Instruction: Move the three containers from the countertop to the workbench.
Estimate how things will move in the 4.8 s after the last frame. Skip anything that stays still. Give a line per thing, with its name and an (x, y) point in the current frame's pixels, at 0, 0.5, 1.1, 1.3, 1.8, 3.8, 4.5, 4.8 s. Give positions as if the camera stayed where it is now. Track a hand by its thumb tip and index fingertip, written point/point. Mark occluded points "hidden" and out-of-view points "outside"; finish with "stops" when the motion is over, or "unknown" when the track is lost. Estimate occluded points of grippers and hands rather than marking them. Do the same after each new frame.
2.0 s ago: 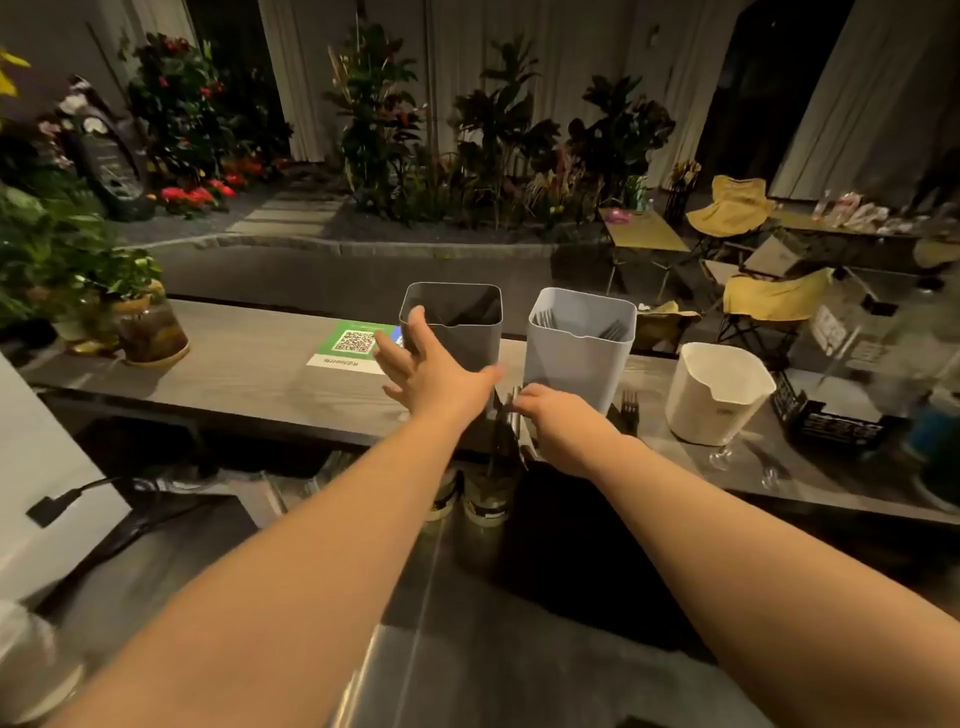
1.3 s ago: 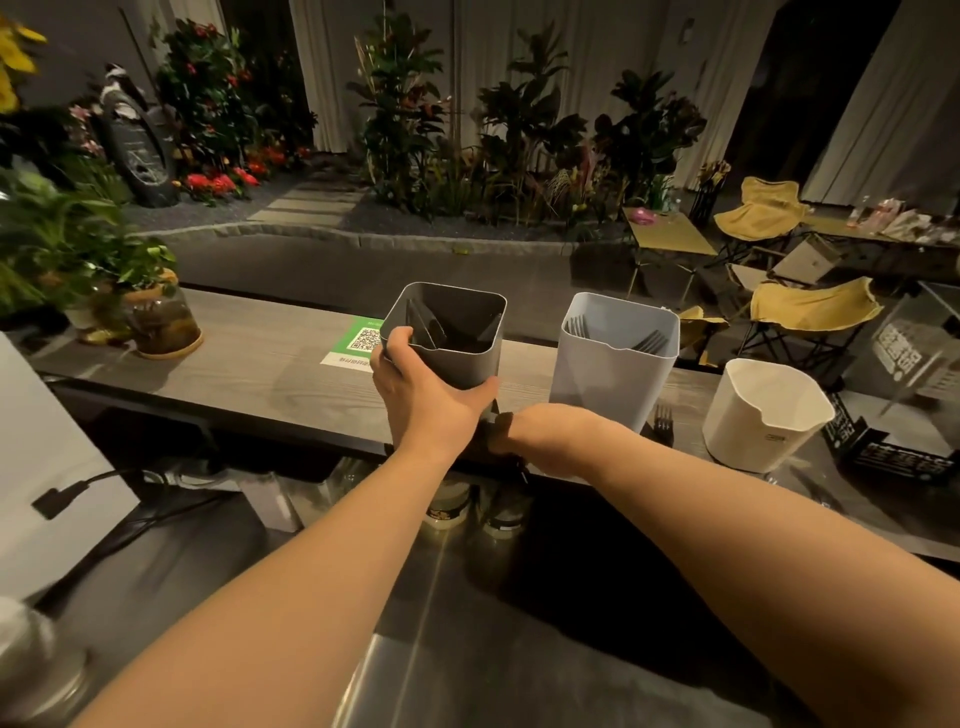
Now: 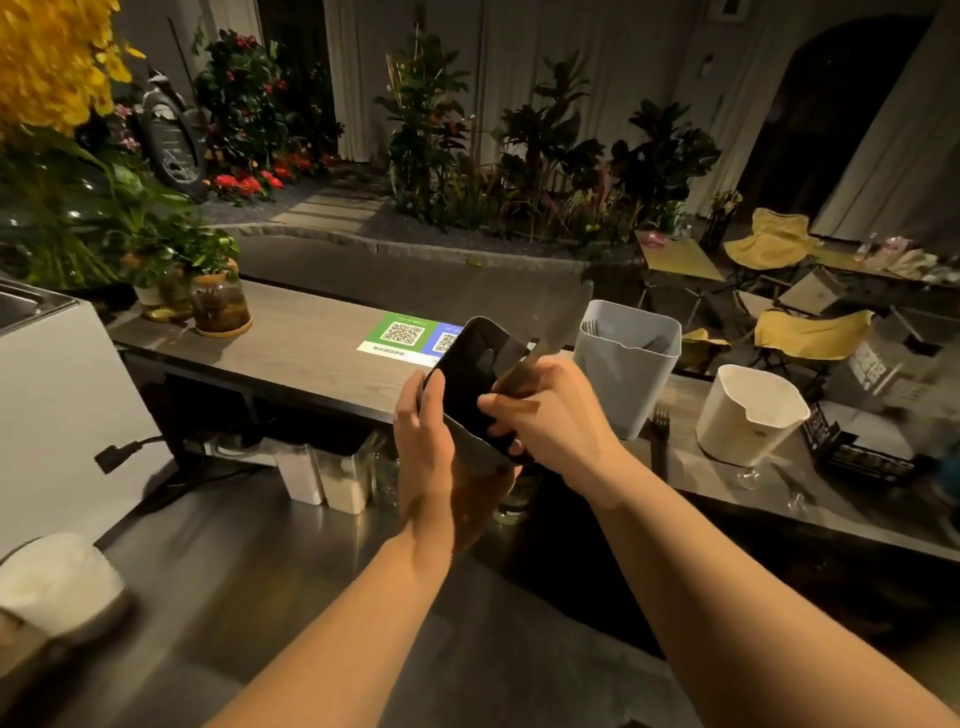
dark gray container: (474, 393) (489, 435) (421, 653) (393, 673) (380, 676) stops
light blue container: (626, 365) (626, 365) (626, 365) (626, 365) (626, 365) (642, 445) outside outside
black plastic knife: (537, 354) (530, 426) hidden hidden hidden hidden hidden hidden
black plastic fork: (660, 438) (660, 438) (660, 438) (660, 438) (660, 438) (654, 458) (547, 713) (552, 708)
left hand: (428, 377)/(416, 363) (504, 409)/(432, 387) (376, 620)/(378, 630) (332, 627)/(337, 635) (372, 583)/(356, 589) (688, 526)/(569, 414) (479, 676)/(482, 705) (496, 665)/(485, 686)
right hand: (483, 394)/(487, 394) (521, 384)/(528, 372) (470, 654)/(453, 622) (435, 684)/(428, 646) (454, 629)/(454, 617) (718, 446)/(738, 427) outside/(584, 708) (582, 727)/(584, 699)

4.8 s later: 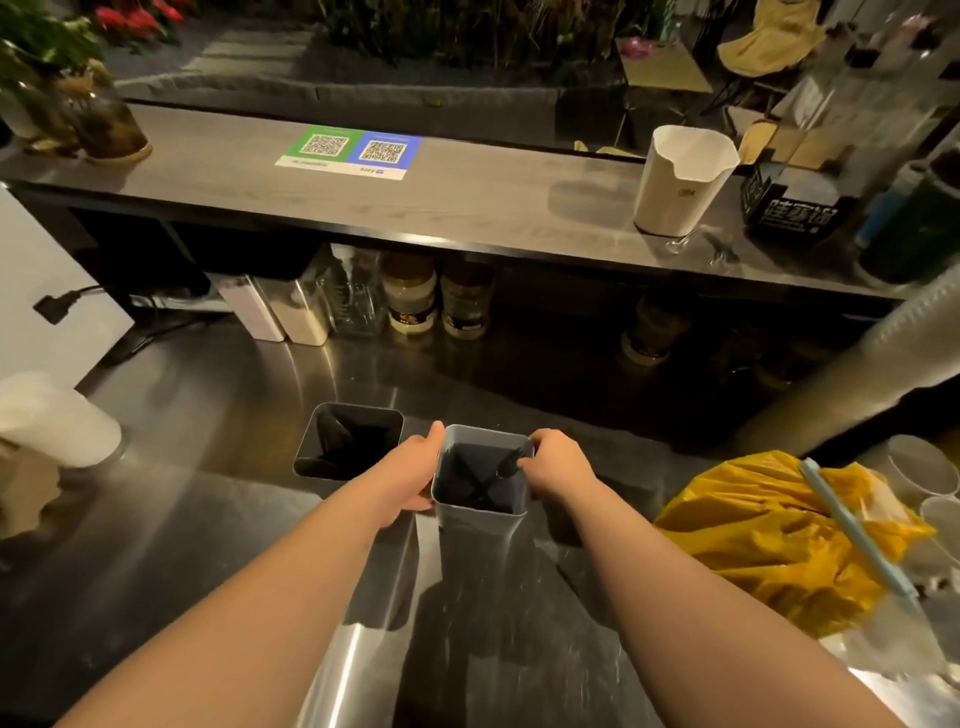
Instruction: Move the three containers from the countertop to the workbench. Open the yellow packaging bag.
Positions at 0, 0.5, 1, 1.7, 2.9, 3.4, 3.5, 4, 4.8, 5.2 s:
light blue container: (482, 479) (464, 465) stops
small white container: (684, 182) (684, 182) (682, 182) (634, 188) (610, 440) (584, 497) (578, 496) (578, 482) (575, 646) hidden
yellow packaging bag: (787, 537) (787, 537) (787, 537) (787, 537) (787, 537) (787, 537) (787, 537) (787, 537) (693, 576) (571, 700)
light blue sealing clip: (857, 528) (857, 528) (857, 528) (857, 528) (857, 528) (857, 528) (857, 528) (857, 528) (764, 570) (592, 725)
left hand: (441, 422)/(439, 445) (593, 252)/(573, 241) (695, 201)/(654, 105) (649, 218)/(619, 130) (630, 491)/(582, 388) (586, 545)/(567, 478) (574, 541)/(556, 475) (585, 524)/(557, 461) (584, 679)/(576, 640) outside/(553, 681)
right hand: (520, 463)/(524, 446) (656, 273)/(648, 277) (740, 256)/(703, 229) (705, 254)/(701, 248) (667, 439)/(665, 409) (618, 511)/(627, 488) (612, 507)/(621, 486) (605, 493)/(617, 473) (793, 646)/(788, 636) outside

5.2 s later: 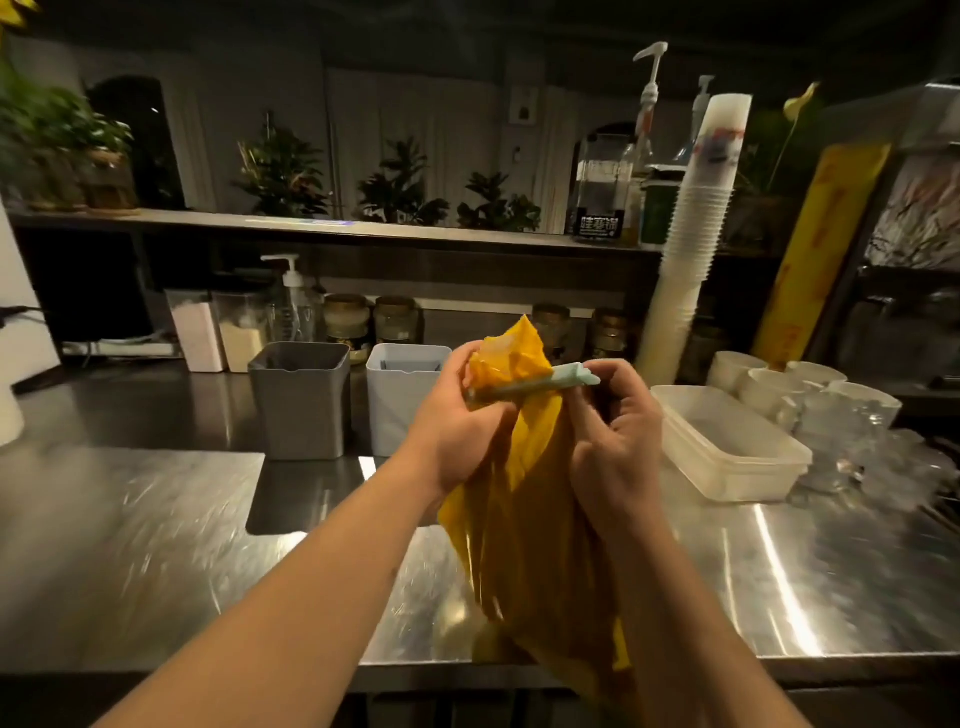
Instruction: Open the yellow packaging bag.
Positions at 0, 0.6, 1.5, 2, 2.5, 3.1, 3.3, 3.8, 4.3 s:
yellow packaging bag: (533, 518) (497, 495) (488, 494) (475, 466) (453, 459) (388, 477) (380, 478) (441, 472) (537, 439)
light blue sealing clip: (533, 383) (471, 359) (468, 298) (329, 282) (283, 363) (85, 479) (88, 450) stops
left hand: (514, 390)/(493, 340) (446, 367)/(417, 309) (466, 294)/(484, 280) (303, 267)/(299, 262) (282, 370)/(283, 363) (157, 458)/(161, 421) (189, 403)/(193, 401) (307, 406)/(335, 418) (475, 409)/(491, 409)
right hand: (570, 377)/(565, 372) (513, 332)/(503, 346) (486, 278)/(483, 265) (491, 341)/(477, 346) (453, 325)/(435, 339) (346, 354)/(335, 353) (349, 350)/(339, 353) (436, 368)/(441, 376) (596, 385)/(587, 438)

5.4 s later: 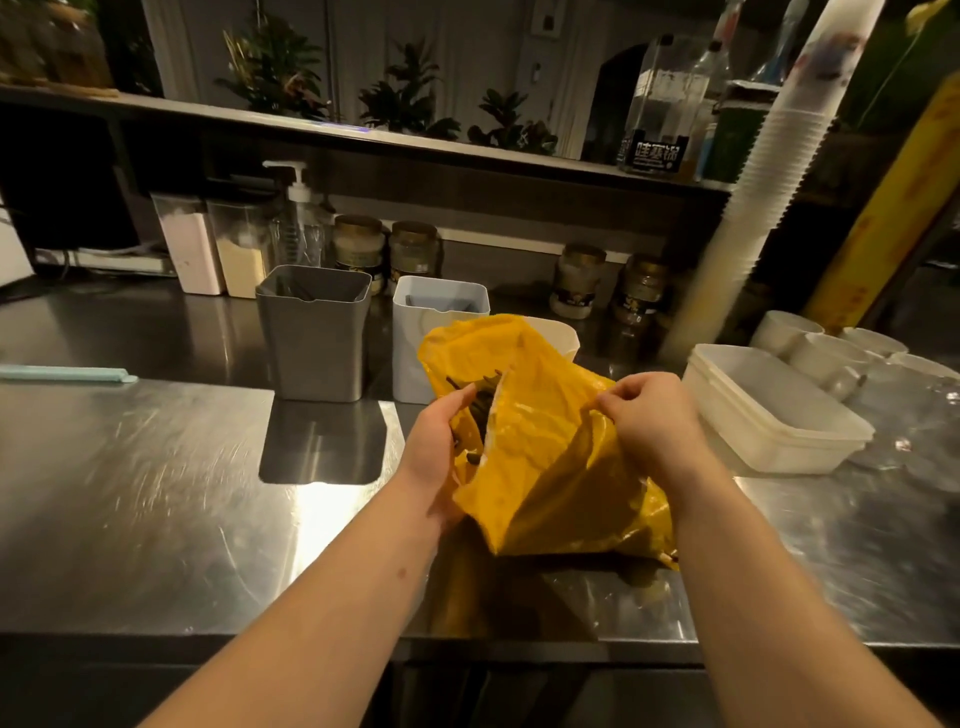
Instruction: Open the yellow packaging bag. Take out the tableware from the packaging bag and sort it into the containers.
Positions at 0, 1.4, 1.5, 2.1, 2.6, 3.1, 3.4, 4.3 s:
yellow packaging bag: (547, 447) (596, 470) (589, 468) (574, 474) (597, 476) (586, 473) (588, 477) (621, 465)
bunch of black plastic cutlery: hidden (519, 416) (519, 416) (540, 447) (521, 437) (528, 431) (519, 439) (568, 365)
left hand: (466, 387)/(489, 386) (491, 450)/(499, 403) (491, 445)/(504, 425) (523, 496)/(476, 393) (547, 513)/(487, 420) (550, 512)/(493, 421) (545, 507)/(485, 420) (562, 456)/(521, 387)
right hand: (596, 390)/(589, 403) (549, 423)/(552, 381) (543, 415)/(569, 373) (563, 463)/(533, 393) (520, 451)/(514, 401) (524, 451)/(534, 409) (515, 472)/(514, 414) (542, 344)/(541, 326)

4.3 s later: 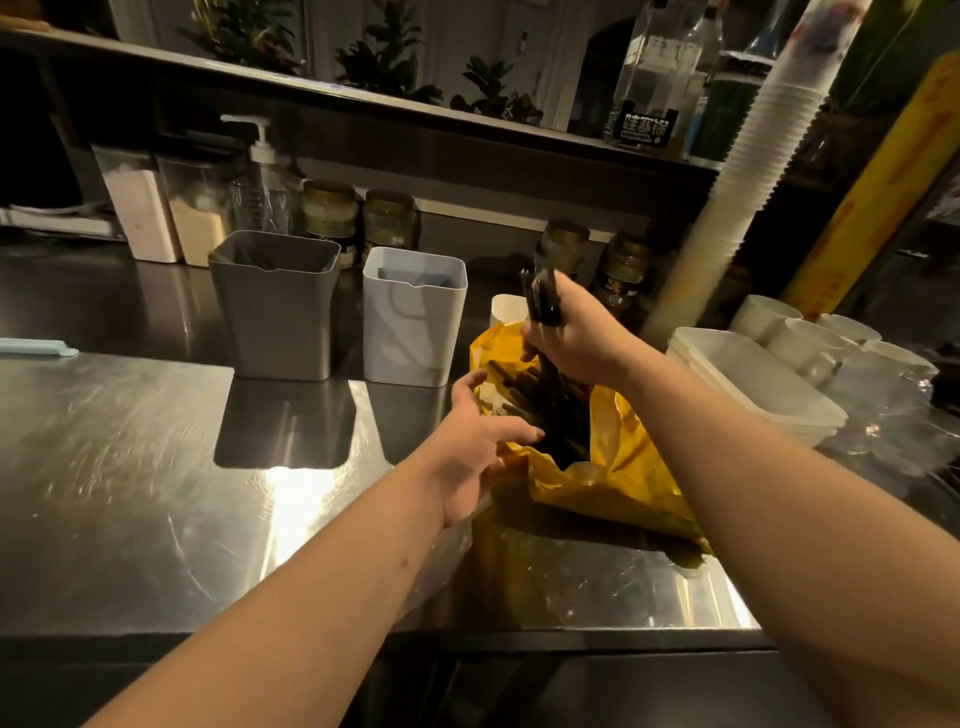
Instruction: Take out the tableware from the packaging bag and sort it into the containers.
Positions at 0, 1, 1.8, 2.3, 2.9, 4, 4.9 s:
yellow packaging bag: (600, 450) (630, 460) stops
bunch of black plastic cutlery: (549, 345) (536, 337) (538, 381) (525, 383) (514, 386) (409, 372) (303, 316)
black plastic fork: hidden hidden (402, 347) (417, 187) (405, 275) hidden hidden
black plastic knife: hidden hidden hidden hidden hidden (457, 349) (378, 182)
left hand: (540, 441)/(499, 368) (435, 385)/(447, 382) (410, 347)/(426, 318) (423, 210)/(423, 230) (507, 292)/(480, 282) (433, 382)/(450, 407) (329, 328)/(320, 351)
right hand: (522, 323)/(521, 304) (535, 267)/(533, 274) (536, 298)/(539, 322) (525, 314)/(529, 332) (519, 313)/(507, 334) (444, 356)/(437, 371) (390, 167)/(387, 158)

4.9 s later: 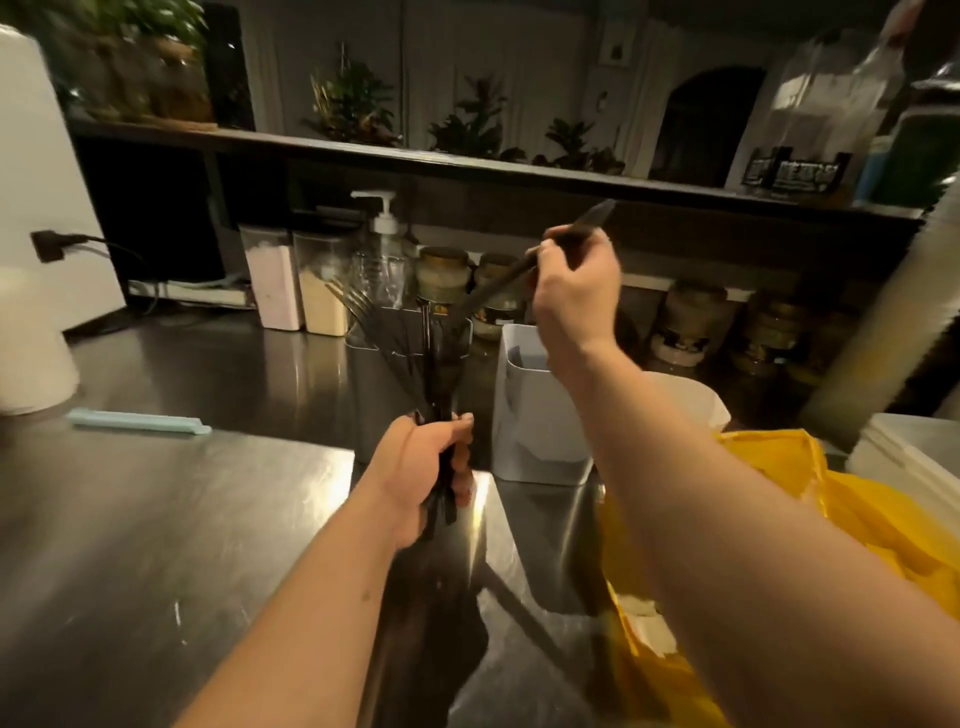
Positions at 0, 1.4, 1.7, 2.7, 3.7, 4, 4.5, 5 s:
bunch of black plastic cutlery: (438, 405) (541, 463) (523, 440) (521, 456) (498, 434) (510, 444) (533, 458) (556, 454)
black plastic fork: hidden (700, 404) (577, 459) (576, 457) (570, 351) stops
left hand: (469, 423)/(463, 453) (565, 508)/(561, 508) (555, 440)/(562, 465) (547, 457)/(559, 461) (523, 440)/(544, 444) (532, 443)/(563, 454) (571, 476)/(567, 496) (576, 463)/(576, 498)
right hand: (548, 242)/(546, 233) (723, 391)/(720, 392) (577, 426)/(572, 437) (567, 435)/(580, 436) (562, 343)/(610, 309) (553, 354)/(558, 350) (506, 385)/(536, 415) (553, 389)/(563, 403)

